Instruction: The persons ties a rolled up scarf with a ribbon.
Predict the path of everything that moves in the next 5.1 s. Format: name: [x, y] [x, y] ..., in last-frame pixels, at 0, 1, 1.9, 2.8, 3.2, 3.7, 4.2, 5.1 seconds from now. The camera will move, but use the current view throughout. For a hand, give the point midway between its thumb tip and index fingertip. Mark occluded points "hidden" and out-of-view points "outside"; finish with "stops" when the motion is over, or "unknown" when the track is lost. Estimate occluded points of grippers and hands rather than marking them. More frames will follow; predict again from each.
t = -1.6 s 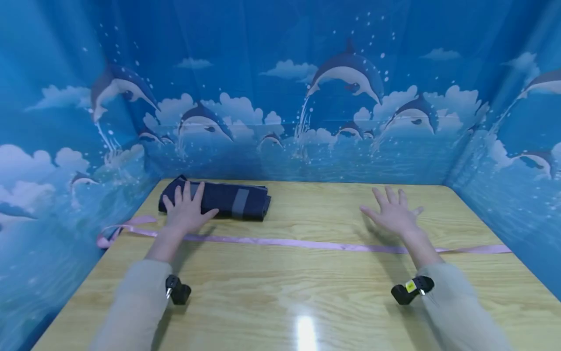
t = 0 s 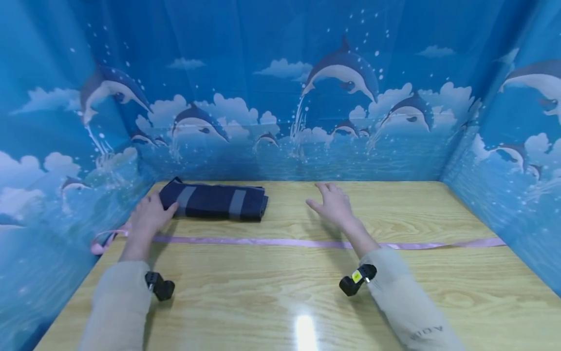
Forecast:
rolled navy scarf: [213, 201] [213, 201] [213, 201] [212, 202] [213, 203] [214, 204] [214, 204] [224, 196]
left hand: [164, 197] [156, 199] [165, 198] [167, 199] [173, 204] [172, 205] [173, 206] [184, 194]
right hand: [311, 192] [269, 199] [256, 208] [251, 211] [253, 212] [256, 210] [255, 209] [267, 200]

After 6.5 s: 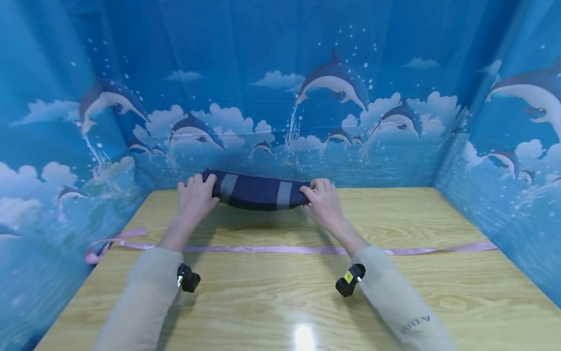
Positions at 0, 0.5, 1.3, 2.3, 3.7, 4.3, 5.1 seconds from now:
rolled navy scarf: [256, 191] [268, 194] [290, 202] [305, 210] [310, 223] [312, 232] [308, 241]
left hand: [215, 190] [228, 193] [248, 197] [263, 198] [277, 197] [286, 200] [290, 205]
right hand: [302, 195] [317, 198] [337, 208] [349, 222] [332, 252] [321, 272] [305, 285]

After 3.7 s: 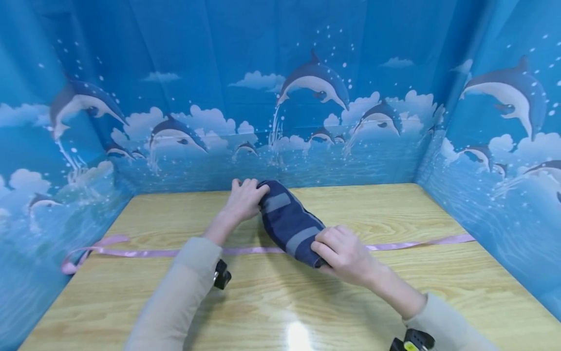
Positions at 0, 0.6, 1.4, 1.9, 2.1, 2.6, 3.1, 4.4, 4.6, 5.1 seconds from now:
rolled navy scarf: [291, 222] [294, 231] [290, 240] [290, 242] [290, 243] [291, 245] [290, 246] [289, 252] stops
left hand: [261, 197] [270, 200] [274, 205] [275, 206] [274, 206] [275, 208] [274, 210] [258, 215] [254, 215] [250, 220]
right hand: [313, 251] [303, 270] [287, 284] [283, 291] [282, 295] [279, 297] [276, 302] [287, 282] [291, 275] [309, 252]

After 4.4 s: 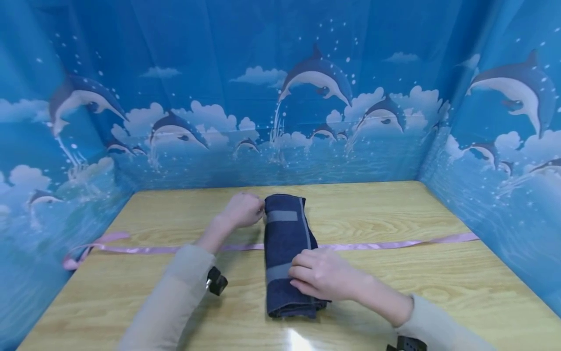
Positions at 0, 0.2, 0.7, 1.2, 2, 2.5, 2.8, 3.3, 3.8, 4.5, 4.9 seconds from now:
left hand: [259, 212] [255, 212] [250, 218] [241, 231] [232, 245] [230, 249] [230, 250] [229, 247] [233, 243] [231, 240] [224, 242]
right hand: [288, 280] [292, 274] [311, 251] [340, 242] [358, 248] [365, 250] [365, 248] [366, 245] [367, 245] [366, 241] [371, 236]

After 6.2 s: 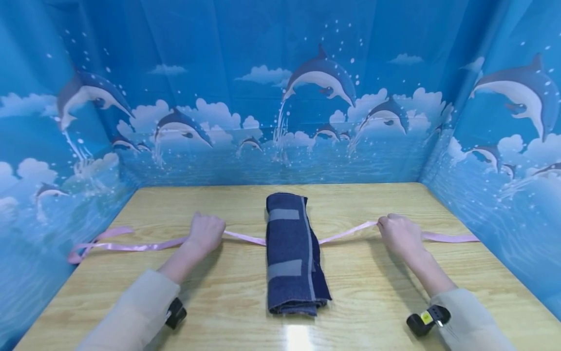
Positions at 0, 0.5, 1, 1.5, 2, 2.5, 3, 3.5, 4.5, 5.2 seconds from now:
pink satin ribbon: [259, 241] [259, 240] [259, 239] [259, 237] [258, 232] [258, 228] [259, 227] [262, 226] [332, 228] [332, 230]
left hand: [213, 233] [214, 233] [216, 230] [229, 216] [240, 204] [242, 200] [248, 196] [258, 197] [270, 199] [280, 201]
right hand: [382, 227] [379, 220] [378, 216] [369, 212] [363, 208] [366, 204] [360, 198] [353, 196] [341, 193] [322, 202]

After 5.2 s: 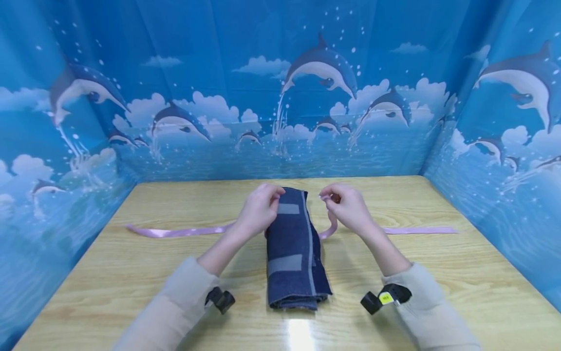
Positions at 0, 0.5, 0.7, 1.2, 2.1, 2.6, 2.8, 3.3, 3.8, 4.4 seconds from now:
pink satin ribbon: [332, 225] [328, 234] [326, 235] [324, 235] [308, 222] [307, 221] [307, 221] [305, 219] [306, 215] [298, 208]
left hand: [280, 196] [287, 193] [290, 192] [295, 189] [302, 189] [301, 189] [302, 190] [297, 190] [296, 192] [287, 205]
right hand: [322, 198] [311, 199] [307, 200] [299, 202] [297, 196] [293, 193] [294, 193] [295, 192] [299, 190] [307, 189]

